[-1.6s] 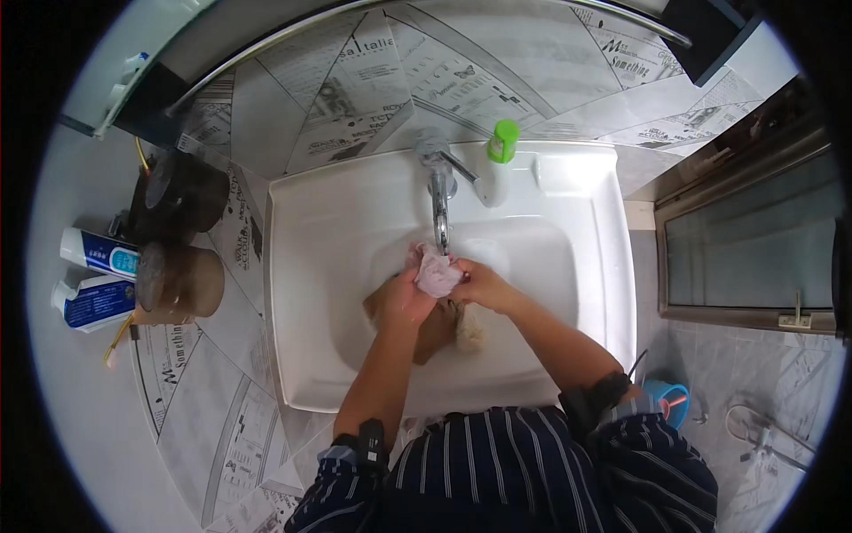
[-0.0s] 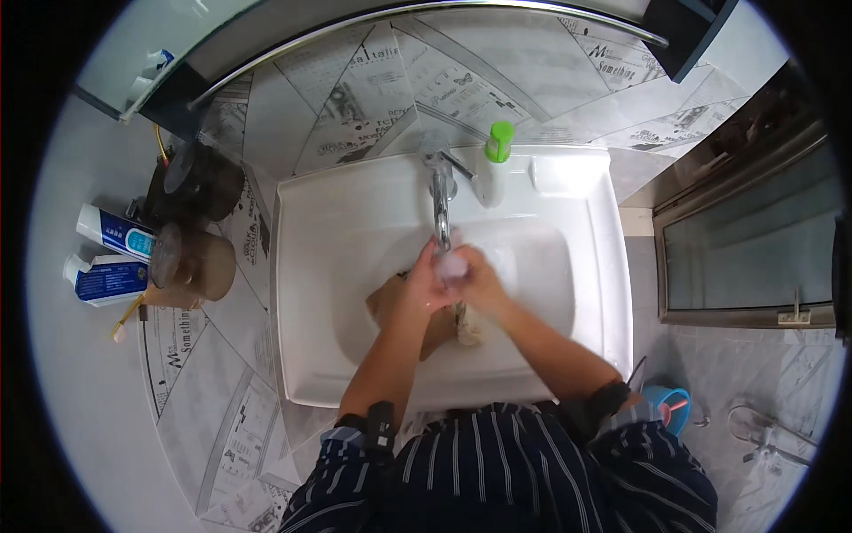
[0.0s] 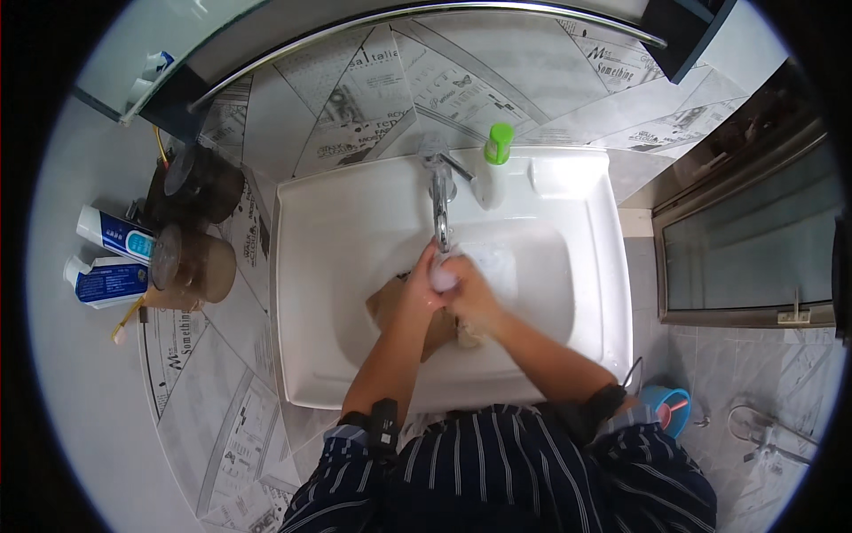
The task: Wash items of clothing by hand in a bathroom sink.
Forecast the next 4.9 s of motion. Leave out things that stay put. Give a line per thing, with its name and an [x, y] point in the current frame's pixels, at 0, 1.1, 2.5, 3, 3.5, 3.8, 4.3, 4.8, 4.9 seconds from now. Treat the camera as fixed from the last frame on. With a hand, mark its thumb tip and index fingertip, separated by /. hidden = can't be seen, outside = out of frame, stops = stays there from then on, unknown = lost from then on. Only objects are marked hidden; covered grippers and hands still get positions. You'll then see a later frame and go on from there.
small pink garment: [443, 273] [468, 259] [434, 290] [452, 264] [433, 283] [446, 280] [482, 260] [439, 273] [457, 276]
left hand: [436, 248]/[457, 250] [429, 238]/[444, 239] [445, 255]/[465, 256] [426, 240]/[455, 253] [446, 258]/[454, 254] [434, 248]/[451, 250] [445, 243]/[457, 246] [451, 259]/[457, 253] [450, 248]/[467, 249]
right hand: [446, 282]/[447, 265] [477, 257]/[484, 243] [422, 310]/[436, 288] [467, 251]/[474, 242] [433, 287]/[441, 284] [444, 242]/[455, 246] [477, 250]/[488, 243] [434, 275]/[446, 272] [465, 238]/[471, 246]

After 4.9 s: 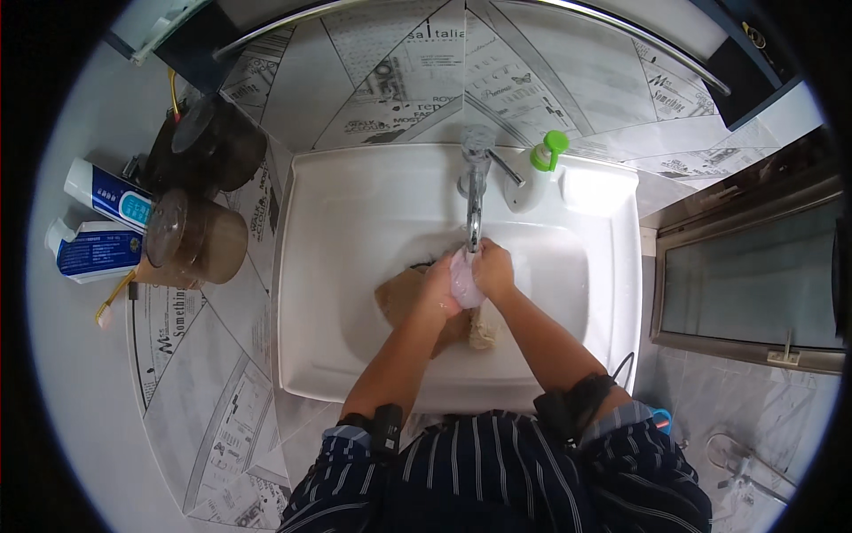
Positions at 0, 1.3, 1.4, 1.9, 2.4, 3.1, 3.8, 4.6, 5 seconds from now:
small pink garment: [465, 277] [441, 285] [437, 285] [493, 265] [467, 282] [451, 277] [458, 265] [623, 314] [660, 321]
left hand: [460, 248]/[477, 250] [443, 245]/[460, 250] [451, 251]/[464, 254] [439, 250]/[466, 270] [454, 245]/[470, 252] [456, 272]/[465, 271] [481, 285]/[480, 282] [570, 265]/[567, 215] [603, 234]/[583, 203]
right hand: [477, 239]/[482, 248] [438, 292]/[442, 281] [435, 298]/[439, 288] [481, 260]/[492, 257] [491, 253]/[482, 252] [440, 250]/[435, 249] [436, 244]/[433, 249] [634, 311]/[640, 303] [656, 326]/[669, 306]

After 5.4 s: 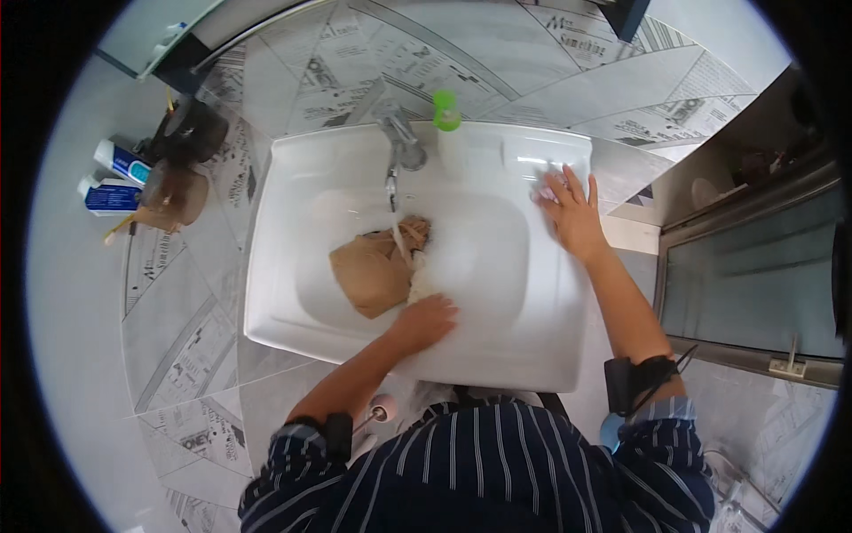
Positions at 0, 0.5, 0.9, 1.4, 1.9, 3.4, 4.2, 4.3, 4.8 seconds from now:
cream-white garment: [422, 282] [436, 264] [377, 237] [411, 239] [417, 254] [402, 245] [417, 213] [395, 222] [392, 241]
left hand: [451, 329]/[455, 311] [432, 262]/[440, 253] [366, 215]/[376, 213] [411, 213]/[442, 233] [418, 228]/[431, 237] [390, 221]/[412, 221] [382, 214]/[400, 230] [382, 212]/[413, 224] [394, 239]/[409, 240]
right hand: [558, 214]/[545, 199] [465, 294]/[458, 267] [389, 262]/[393, 229] [406, 253]/[425, 209] [432, 226]/[441, 228] [419, 220]/[432, 216] [429, 225]/[440, 200] [397, 238]/[409, 210] [389, 255]/[398, 249]

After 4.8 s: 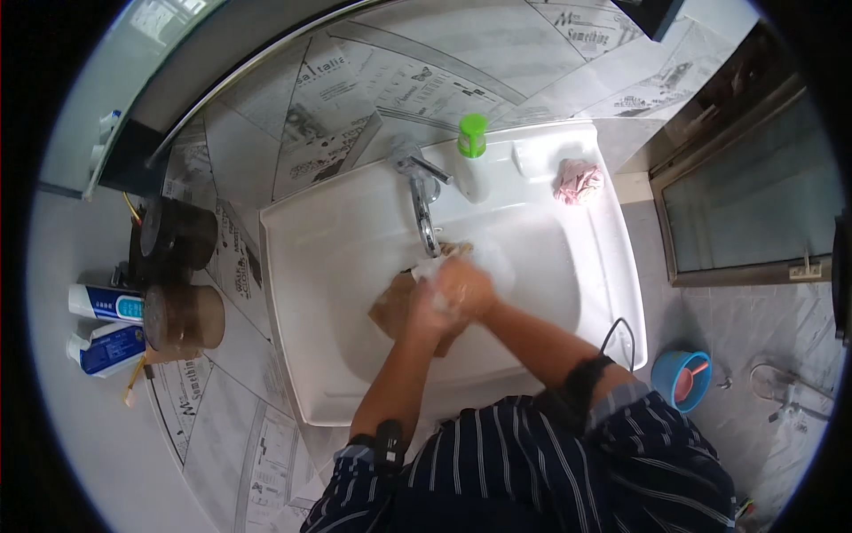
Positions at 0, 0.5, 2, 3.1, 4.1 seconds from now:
left hand: [429, 274]/[444, 271] [424, 266]/[461, 279] [427, 251]/[446, 250] [420, 254]/[440, 252] [388, 249]/[406, 249]
right hand: [433, 294]/[439, 285] [436, 281]/[436, 263] [445, 305]/[452, 268] [418, 308]/[440, 251] [446, 288]/[445, 253]

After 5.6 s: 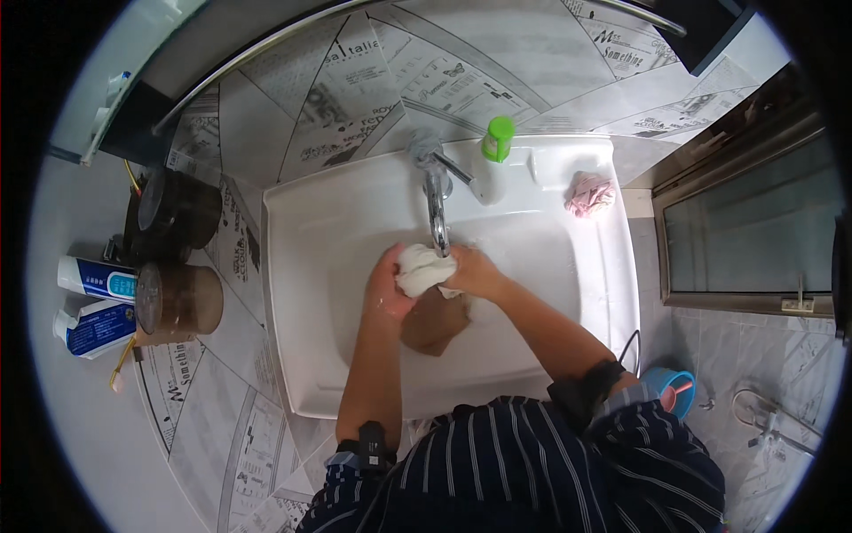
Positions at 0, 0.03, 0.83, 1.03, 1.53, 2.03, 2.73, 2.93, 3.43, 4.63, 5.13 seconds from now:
cream-white garment: [425, 269] [420, 271] [457, 267] [446, 262] [458, 277] [447, 281] [450, 262] [476, 256] [588, 224] [598, 194] [598, 194]
tan garment: [434, 321] [434, 321] [434, 321] [434, 321] [434, 321] [434, 321] [434, 321] [434, 321] [434, 321] [361, 312] [380, 288]
black garment: hidden hidden hidden hidden hidden hidden hidden hidden hidden [415, 309] [445, 306]
left hand: [395, 244]/[413, 245] [389, 245]/[407, 245] [436, 253]/[455, 250] [408, 251]/[436, 253] [436, 250]/[454, 253] [465, 281]/[470, 271] [483, 280]/[473, 270] [500, 293]/[490, 280] [480, 303]/[463, 283] [350, 313]/[356, 295] [378, 307]/[357, 293]
right hand: [433, 289]/[427, 241] [437, 290]/[433, 246] [448, 253]/[463, 244] [448, 261]/[457, 241] [447, 294]/[448, 273] [431, 261]/[423, 251] [446, 259]/[452, 247] [471, 262]/[480, 251] [583, 206]/[598, 197] [500, 280]/[495, 260] [459, 314]/[465, 277]

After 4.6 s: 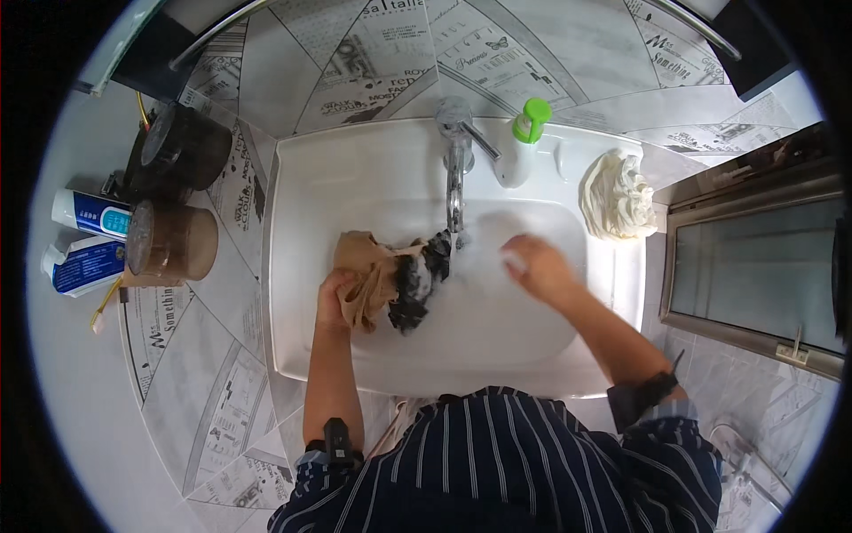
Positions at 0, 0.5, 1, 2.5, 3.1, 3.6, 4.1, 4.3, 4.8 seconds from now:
tan garment: [363, 274] [386, 254] [412, 254] stops
black garment: [418, 281] [449, 283] [484, 246] [454, 259] [458, 254] [485, 268] [436, 247] [473, 240] [460, 264]
left hand: [351, 274]/[360, 257] [380, 273]/[361, 256] [465, 218]/[479, 226] [447, 242]/[452, 233] [435, 225]/[428, 218] [451, 225]/[474, 233] [396, 224]/[427, 211] [414, 227]/[440, 231] [441, 230]/[468, 232]
right hand: [509, 266]/[507, 245] [461, 294]/[473, 257] [488, 257]/[480, 239] [441, 269]/[450, 256] [476, 221]/[466, 222] [473, 234]/[484, 224] [463, 245]/[453, 240] [489, 239]/[491, 217] [447, 238]/[464, 239]

